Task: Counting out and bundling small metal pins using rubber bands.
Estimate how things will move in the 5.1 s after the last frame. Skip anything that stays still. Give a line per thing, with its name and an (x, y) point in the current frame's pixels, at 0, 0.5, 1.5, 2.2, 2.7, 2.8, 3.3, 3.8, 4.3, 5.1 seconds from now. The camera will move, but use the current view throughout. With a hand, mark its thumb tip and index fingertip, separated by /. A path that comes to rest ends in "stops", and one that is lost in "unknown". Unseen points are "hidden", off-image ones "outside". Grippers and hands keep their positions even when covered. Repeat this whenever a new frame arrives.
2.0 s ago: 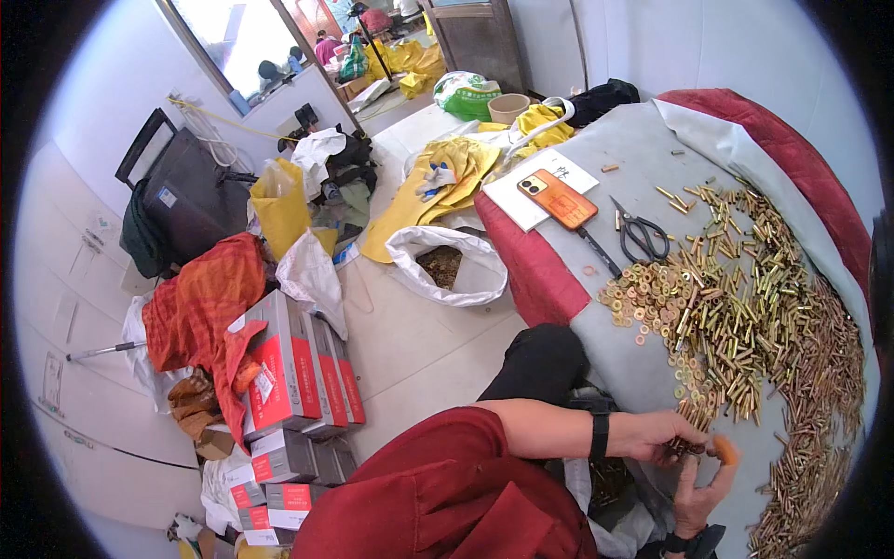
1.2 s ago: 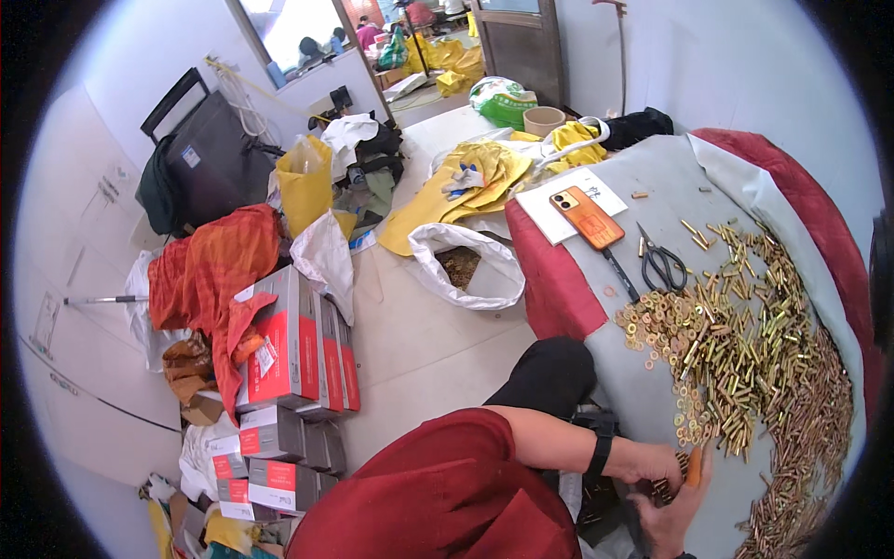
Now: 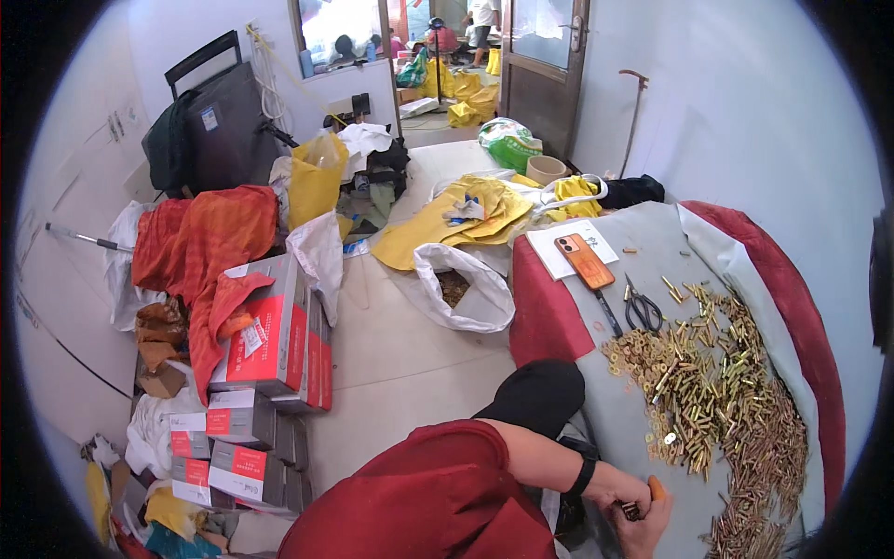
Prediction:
bundle of metal pins: (633, 509) (641, 495) (644, 485) (643, 473) (644, 471) (645, 472) (641, 485) stops
few loose metal pins: hidden hidden hidden hidden (707, 507) (706, 509) (675, 493) (665, 482) hidden hidden
left hand: (641, 515)/(637, 515) (654, 501)/(646, 507) (649, 495)/(647, 497) (663, 467)/(656, 477) (665, 463)/(657, 473) (665, 463)/(657, 474) (660, 481)/(651, 493) (660, 476)/(656, 488) (660, 479)/(657, 488) (640, 505)/(644, 505)
right hand: (614, 505)/(653, 478) (702, 511)/(718, 507) (703, 526)/(711, 530) (709, 532)/(721, 526) (707, 499)/(714, 497) (708, 498)/(713, 498) (677, 494)/(683, 491) (659, 491)/(667, 491) (649, 496)/(665, 486) (615, 499)/(661, 469)

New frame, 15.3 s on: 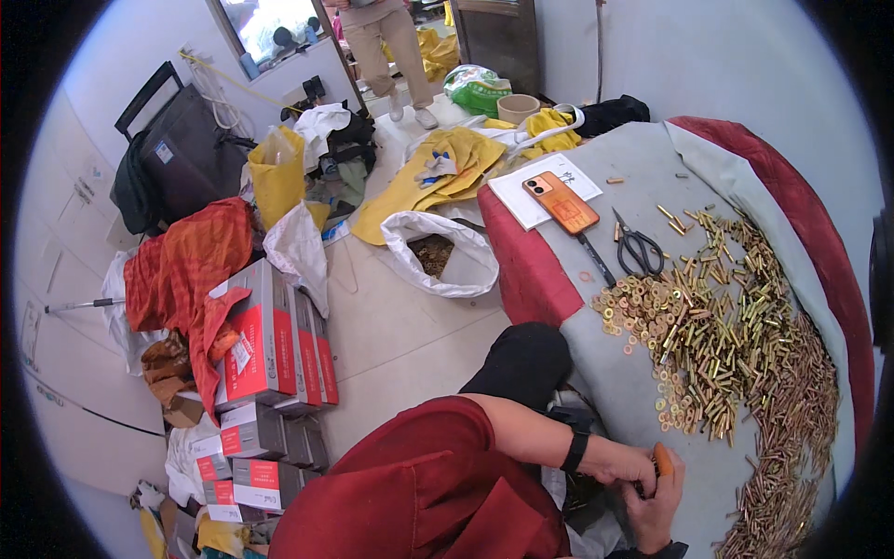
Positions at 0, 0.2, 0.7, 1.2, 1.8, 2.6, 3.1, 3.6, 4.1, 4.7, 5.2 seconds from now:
bundle of metal pins: (643, 485) (641, 486) (638, 486) (636, 479) (626, 483) (600, 395) (637, 377) (659, 415) (674, 451) (679, 457) (682, 472)
steel mug of nuts: hidden (345, 4) (345, 4) (345, 4) (345, 4) (345, 4) (675, 363) (668, 407) (674, 467) (685, 502) (720, 496)
left hand: (647, 495)/(661, 488) (645, 495)/(659, 489) (641, 495)/(657, 489) (643, 486)/(654, 482) (611, 491)/(622, 492) (618, 388)/(617, 389) (657, 383)/(667, 371) (670, 423)/(666, 431) (679, 461)/(680, 460) (679, 473)/(678, 477) (688, 491)/(688, 487)
right hand: (626, 485)/(660, 449) (626, 485)/(657, 452) (624, 486)/(658, 449) (621, 479)/(659, 443) (612, 485)/(652, 449) (742, 480)/(739, 435) (741, 448)/(728, 416) (720, 484)/(711, 457) (721, 518)/(712, 492) (723, 522)/(717, 499) (728, 540)/(714, 522)

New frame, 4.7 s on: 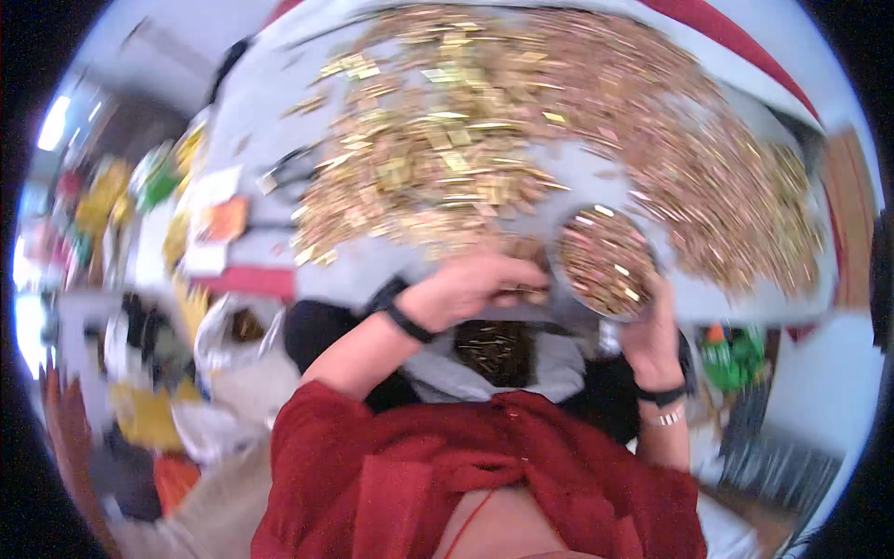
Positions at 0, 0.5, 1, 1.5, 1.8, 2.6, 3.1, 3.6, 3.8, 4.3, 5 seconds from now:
bundle of metal pins: (522, 268) (547, 272) (526, 263) (523, 260) (523, 259) (520, 254) (519, 252) (520, 252) (515, 252) (505, 254) (513, 253)
steel mug of nuts: (601, 268) (604, 282) (614, 278) (612, 270) (610, 269) (608, 253) (605, 233) (610, 230) (607, 227) (540, 197) (564, 211)
left hand: (539, 282)/(546, 282) (572, 283)/(570, 276) (550, 286)/(552, 278) (549, 273)/(551, 271) (547, 273)/(548, 274) (543, 264)/(546, 264) (543, 263)/(550, 267) (545, 265)/(557, 269) (541, 264)/(552, 266) (521, 259)/(526, 248) (527, 256)/(533, 251)
right hand: (653, 267)/(625, 247) (682, 274)/(651, 261) (671, 254)/(635, 249) (673, 237)/(623, 238) (676, 229)/(623, 235) (676, 202)/(619, 230) (673, 184)/(618, 228) (621, 280)/(660, 182) (602, 277)/(647, 175) (596, 256)/(640, 158) (601, 262)/(647, 178)

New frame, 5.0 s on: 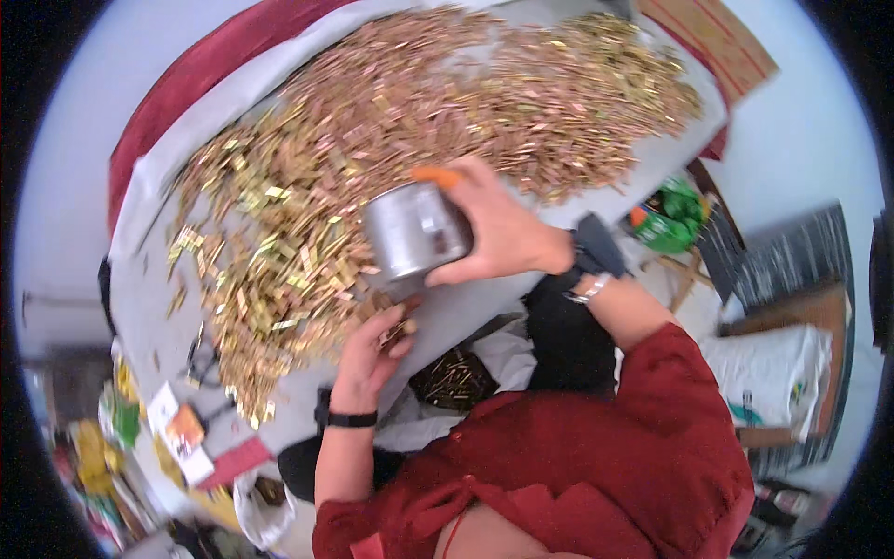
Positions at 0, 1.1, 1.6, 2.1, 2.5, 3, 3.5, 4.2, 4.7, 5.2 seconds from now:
bundle of metal pins: (383, 316) (380, 326) (378, 326) (382, 324) (380, 323) (387, 320) (387, 318) (384, 322) (373, 331) (373, 333)
steel mug of nuts: (416, 231) (411, 224) (430, 275) (438, 273) (436, 273) (435, 284) (433, 268) (435, 273) (432, 267) (441, 278)
left hand: (393, 311)/(398, 300) (402, 327)/(414, 316) (400, 328)/(410, 326) (405, 327)/(411, 324) (403, 325)/(409, 322) (408, 324)/(413, 320) (407, 323)/(417, 316) (407, 325)/(413, 318) (380, 323)/(383, 317) (375, 320)/(376, 319)
right hand: (440, 278)/(422, 175) (430, 255)/(425, 180) (463, 337)/(452, 276) (471, 338)/(453, 285) (466, 333)/(464, 269) (466, 323)/(449, 262) (463, 308)/(447, 242) (465, 319)/(442, 259) (450, 348)/(441, 288) (458, 363)/(446, 322)

